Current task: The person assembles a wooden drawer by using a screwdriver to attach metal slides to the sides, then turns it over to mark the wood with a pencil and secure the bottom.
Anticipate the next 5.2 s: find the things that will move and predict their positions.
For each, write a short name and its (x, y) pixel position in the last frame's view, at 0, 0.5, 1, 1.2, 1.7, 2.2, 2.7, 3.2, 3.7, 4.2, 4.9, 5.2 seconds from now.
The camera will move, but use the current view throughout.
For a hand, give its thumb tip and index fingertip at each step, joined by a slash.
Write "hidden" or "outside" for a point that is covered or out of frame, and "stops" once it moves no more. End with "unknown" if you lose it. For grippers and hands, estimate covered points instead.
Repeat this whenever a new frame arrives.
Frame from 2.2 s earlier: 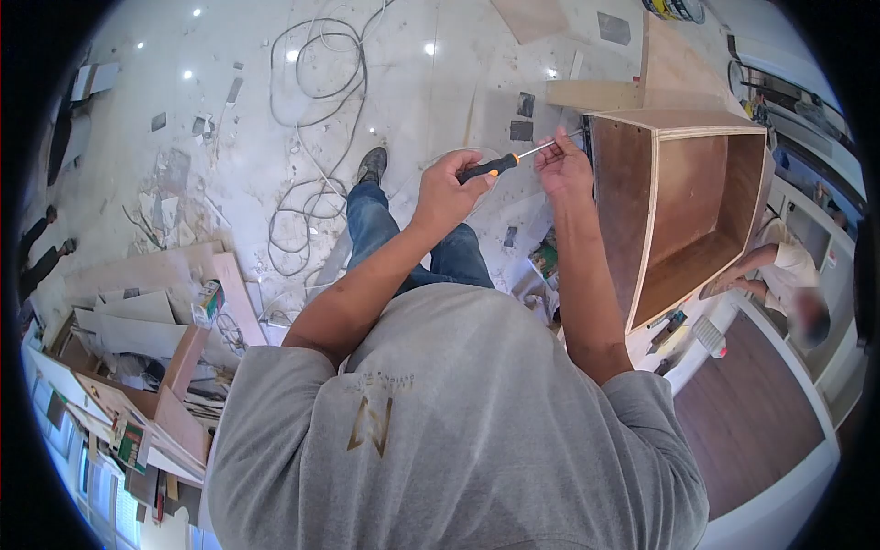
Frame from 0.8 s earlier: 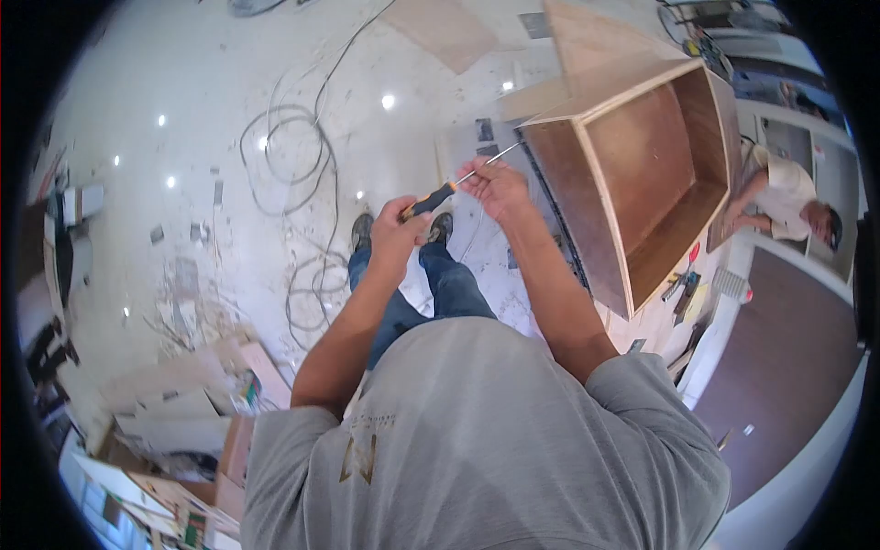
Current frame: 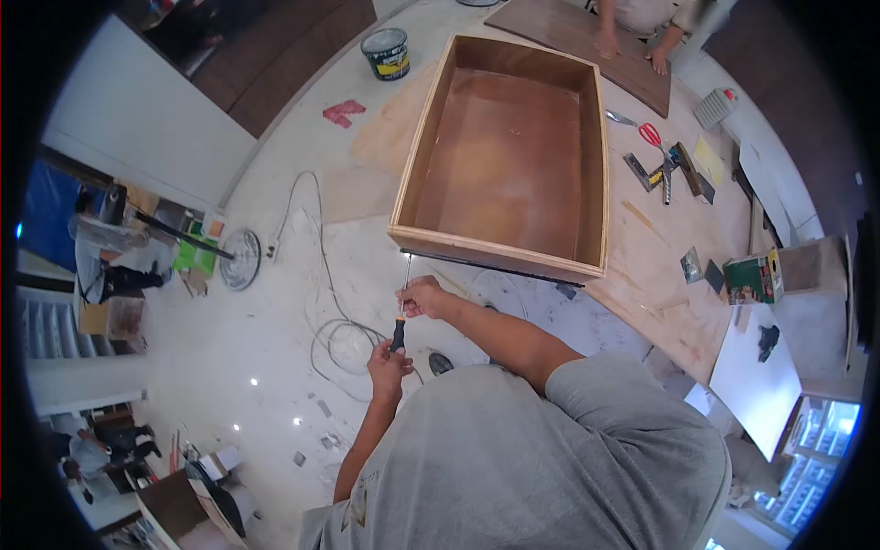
black and orange screwdriver: (401, 315) (397, 315) (402, 313) (402, 315) (403, 314) (400, 322) (400, 322) (402, 314) (407, 311) (435, 336) (402, 375) (372, 336)
wooden drawer: (503, 165) (503, 165) (503, 165) (503, 165) (510, 160) (511, 149) (515, 148) (505, 172) (499, 176) (506, 184) (514, 175) (548, 196)
left hand: (402, 350)/(395, 342) (399, 350)/(389, 341) (389, 339)/(395, 342) (398, 339)/(394, 342) (403, 339)/(402, 340) (402, 339)/(407, 344) (417, 347)/(417, 349) (395, 342)/(405, 344) (389, 342)/(401, 344) (403, 365)/(413, 366) (408, 401)/(406, 392) (396, 349)/(390, 351)
right hand: (395, 294)/(400, 296) (397, 287)/(402, 290) (398, 286)/(402, 286) (399, 286)/(401, 288) (600, 209)/(614, 201) (597, 214)/(595, 210) (612, 218)/(599, 206) (592, 220)/(587, 212) (470, 269)/(470, 235) (517, 287)/(526, 274) (429, 236)/(451, 223) (517, 295)/(522, 280)

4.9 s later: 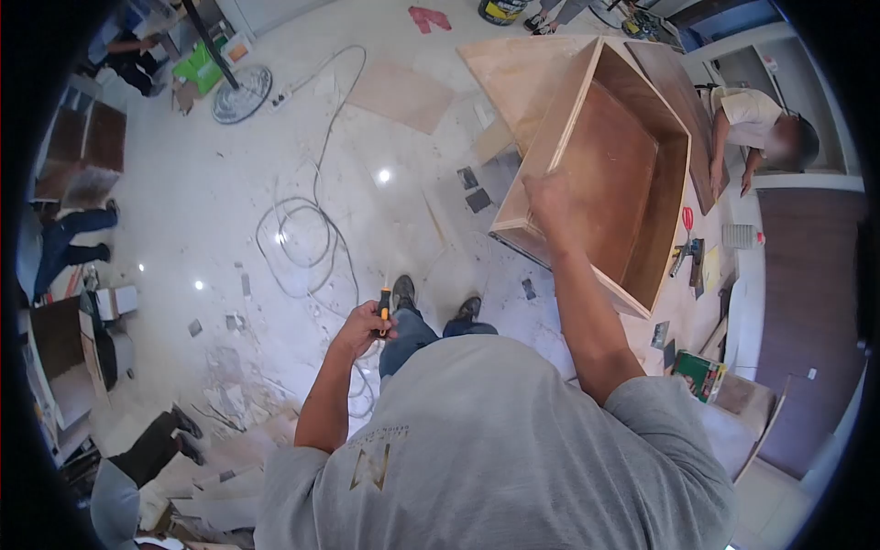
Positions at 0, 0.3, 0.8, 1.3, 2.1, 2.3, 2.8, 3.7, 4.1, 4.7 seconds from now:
black and orange screwdriver: (385, 290) (382, 234) (616, 265) (641, 378) (636, 364) stops
wooden drawer: (602, 176) (613, 211) (633, 233) (645, 255) (613, 263) (618, 264) (632, 278) (632, 278) (632, 278) (619, 261)
left hand: (390, 322)/(388, 311) (417, 261)/(406, 260) (621, 291)/(626, 272) (613, 328)/(638, 312) (573, 315)/(577, 307) (575, 313)/(581, 303) (784, 407)/(796, 389) unknown
right hand: (526, 175)/(544, 176) (561, 274)/(569, 264) (624, 348)/(635, 338) (646, 378)/(649, 380) (725, 382)/(730, 369) (756, 399)/(768, 376) (744, 430)/(756, 417) (749, 483)/(769, 480) (702, 414)/(719, 400) (621, 377)/(630, 363)

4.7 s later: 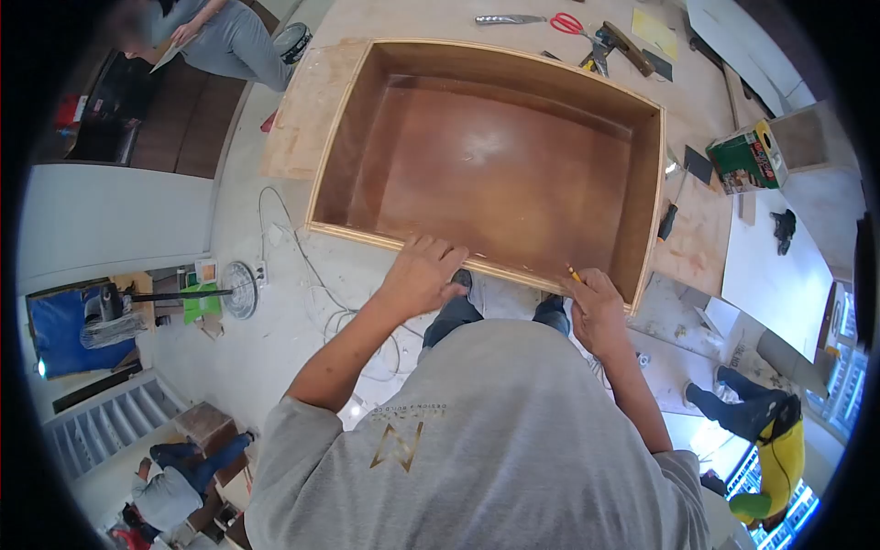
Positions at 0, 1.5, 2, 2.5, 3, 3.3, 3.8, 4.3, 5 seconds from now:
wooden drawer: (492, 172) (545, 68) (553, 56) (549, 50) (549, 52) (544, 57) (551, 60) (555, 60) (536, 53)
yellow pencil: (576, 276) (752, 283) (763, 296) (759, 193) (703, 132) (621, 89) (714, 157) (734, 123) (679, 107)
left hand: (467, 290)/(463, 255) outside outside outside outside outside outside outside outside
right hand: (578, 299)/(570, 280) (754, 296)/(774, 236) (755, 294)/(742, 267) (773, 179)/(736, 155) (682, 113)/(682, 101) (600, 80)/(601, 74) (698, 144)/(697, 137) (719, 113)/(720, 107) (671, 94)/(667, 75)

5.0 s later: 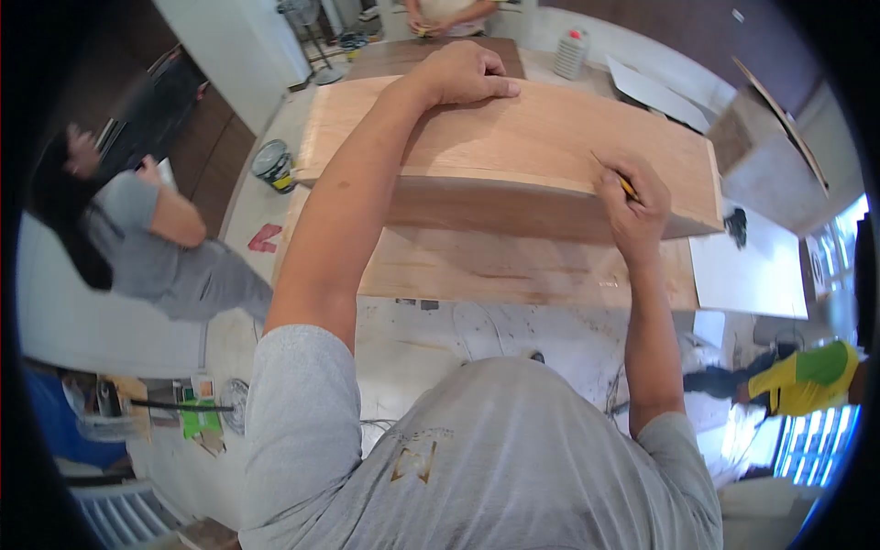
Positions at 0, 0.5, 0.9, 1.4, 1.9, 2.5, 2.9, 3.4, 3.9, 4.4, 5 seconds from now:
wooden drawer: (509, 158) (490, 160) (481, 162) (503, 153) (495, 162) (488, 153) (489, 154) (508, 160) (530, 157) (554, 176) (543, 170)
yellow pencil: (619, 180) (435, 180) (464, 203) (503, 236) (414, 121) hidden hidden hidden hidden hidden hidden
left hand: (509, 89)/(480, 83) (414, 78)/(376, 91) (411, 77)/(376, 92) (417, 70)/(386, 86) (413, 77)/(378, 92) (408, 71)/(373, 90) (407, 73)/(374, 89) (412, 72)/(384, 86) stops
right hand: (613, 174)/(608, 163) (433, 179)/(426, 172) (411, 229)/(416, 226) (487, 237)/(480, 223) (412, 124)/(420, 121) (505, 148)/(492, 126) (698, 186)/(701, 171) (727, 209)/(710, 201) stops

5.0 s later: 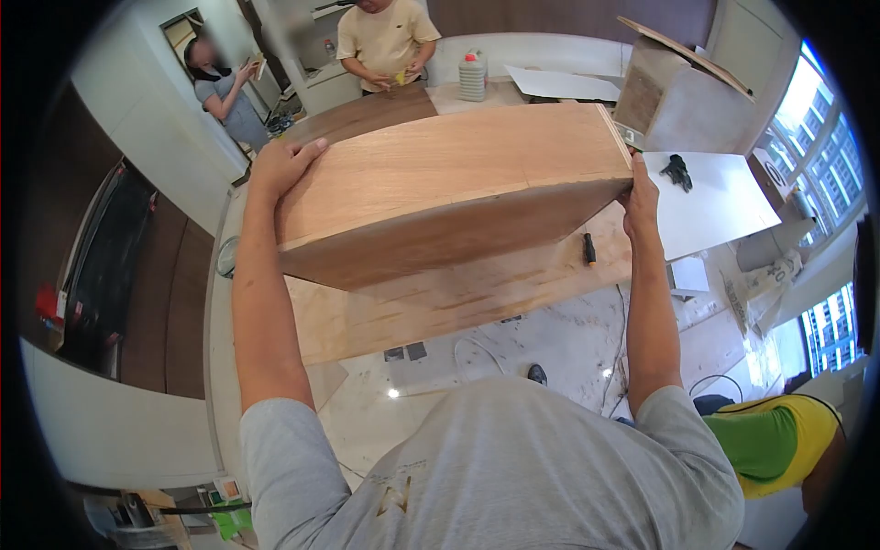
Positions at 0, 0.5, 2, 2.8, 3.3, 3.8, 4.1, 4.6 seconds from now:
wooden drawer: (454, 192) (448, 192) (404, 209) (411, 211) (412, 212) (411, 212) (409, 210) (396, 201)
left hand: (323, 141)/(301, 164) (320, 147)/(298, 166) (133, 480)/(105, 508) unknown
right hand: (639, 156)/(622, 157) (640, 162)/(621, 162) (425, 100)/(439, 103) (427, 99)/(439, 101) (427, 97)/(440, 102) (429, 96)/(444, 100) (426, 100)/(445, 105) (422, 106)/(442, 113)

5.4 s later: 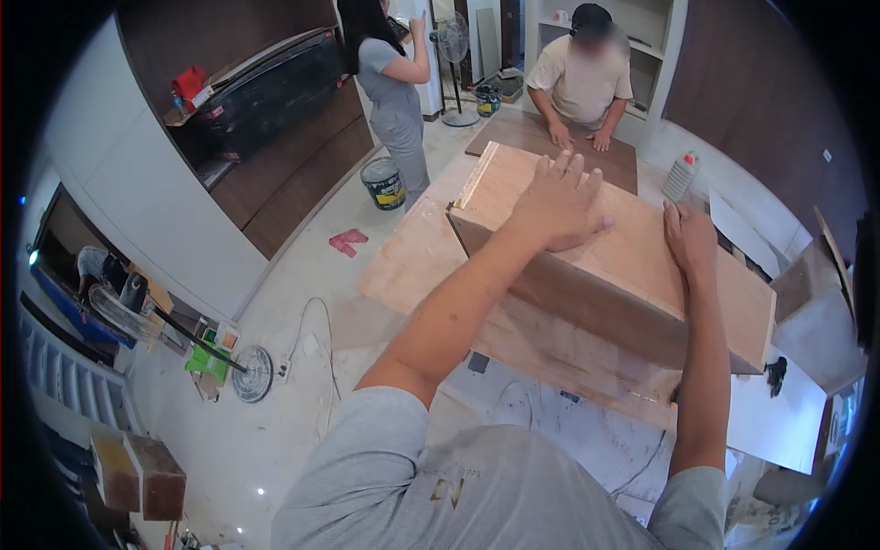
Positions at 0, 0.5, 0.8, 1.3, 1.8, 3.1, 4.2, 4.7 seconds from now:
wooden drawer: (605, 261) (616, 259) (624, 259) (631, 265) (633, 266) (637, 268) (603, 269) (573, 290)
yellow pencil: hidden (725, 301) (702, 340) (747, 354) (722, 347) (764, 315) hidden hidden
left hand: (608, 218)/(594, 167) (609, 209)/(595, 165) (609, 211)/(596, 167) (610, 213)/(598, 168) (612, 208)/(597, 164) (609, 208)/(598, 165) (504, 155)/(500, 165) (449, 166)/(488, 187)
right hand: (670, 203)/(676, 215) (719, 294)/(716, 274) (703, 336)/(699, 323) (744, 348)/(747, 338) (719, 339)/(720, 334) (756, 316)/(753, 317) (770, 311)/(776, 302) (771, 365)/(776, 359)

